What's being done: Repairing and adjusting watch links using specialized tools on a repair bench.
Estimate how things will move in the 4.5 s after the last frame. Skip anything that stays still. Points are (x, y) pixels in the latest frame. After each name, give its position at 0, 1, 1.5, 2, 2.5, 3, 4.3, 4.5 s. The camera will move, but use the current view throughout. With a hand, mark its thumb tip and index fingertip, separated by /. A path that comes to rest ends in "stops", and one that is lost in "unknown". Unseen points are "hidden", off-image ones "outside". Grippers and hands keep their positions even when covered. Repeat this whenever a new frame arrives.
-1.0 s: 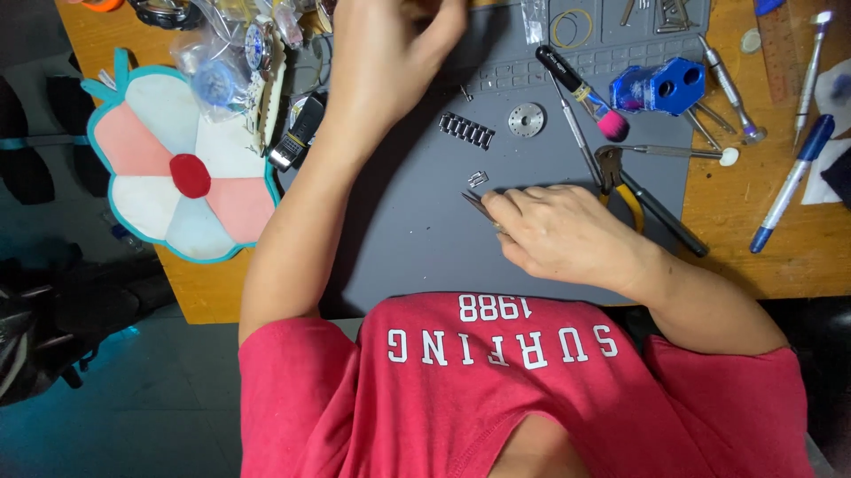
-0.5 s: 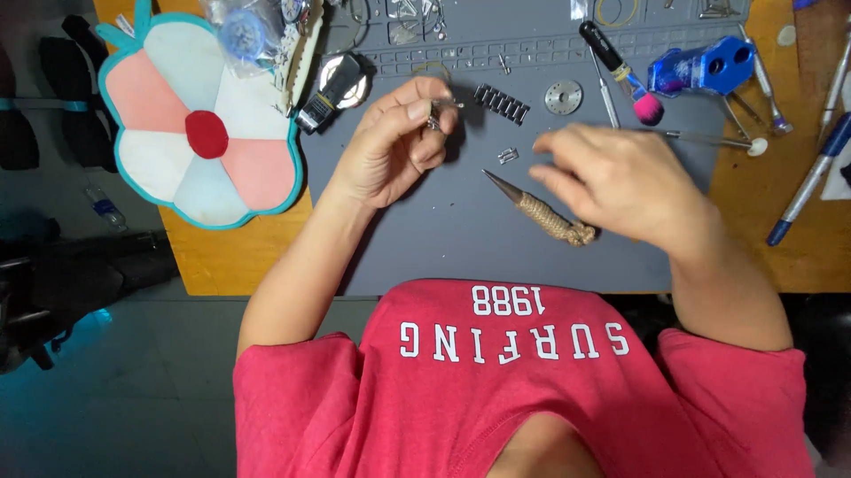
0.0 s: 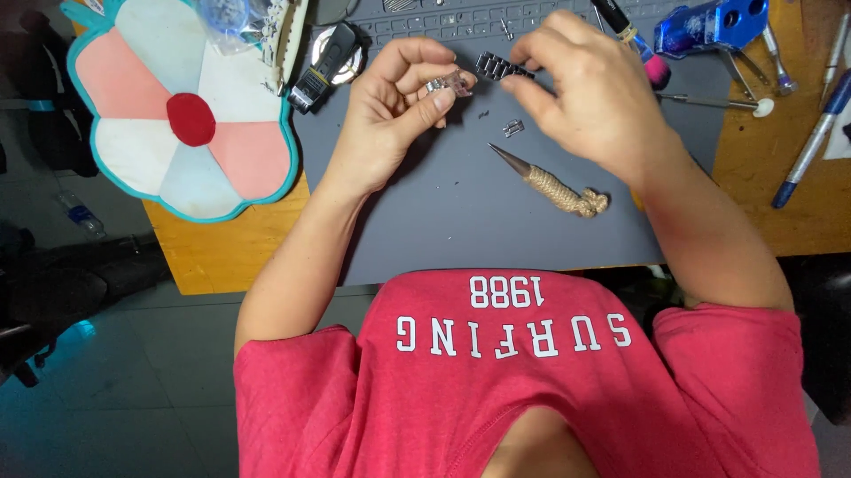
black watch band segment: (503, 68) (548, 74) (554, 78) (557, 69) (554, 70) (552, 69) (535, 84) (538, 97)
silver watch clasp: (448, 85) (503, 59) (490, 65) (473, 67) (480, 70) (466, 93) hidden hidden
small silver watch link: (512, 127) (512, 127) (512, 127) (512, 127) (512, 127) (512, 127) (480, 110) (485, 109)
left hand: (452, 96)/(447, 61) (473, 71)/(492, 34) (479, 83)/(480, 36) (471, 79)/(472, 49) (479, 78)/(472, 52) (473, 108)/(484, 74) (506, 105)/(504, 113) (497, 105)/(500, 105)
right hand: (510, 81)/(524, 60) (551, 57)/(562, 44) (560, 59)/(574, 45) (566, 50)/(579, 37) (561, 50)/(574, 40) (561, 50)/(575, 41) (539, 86)/(556, 62) (534, 90)/(544, 74)

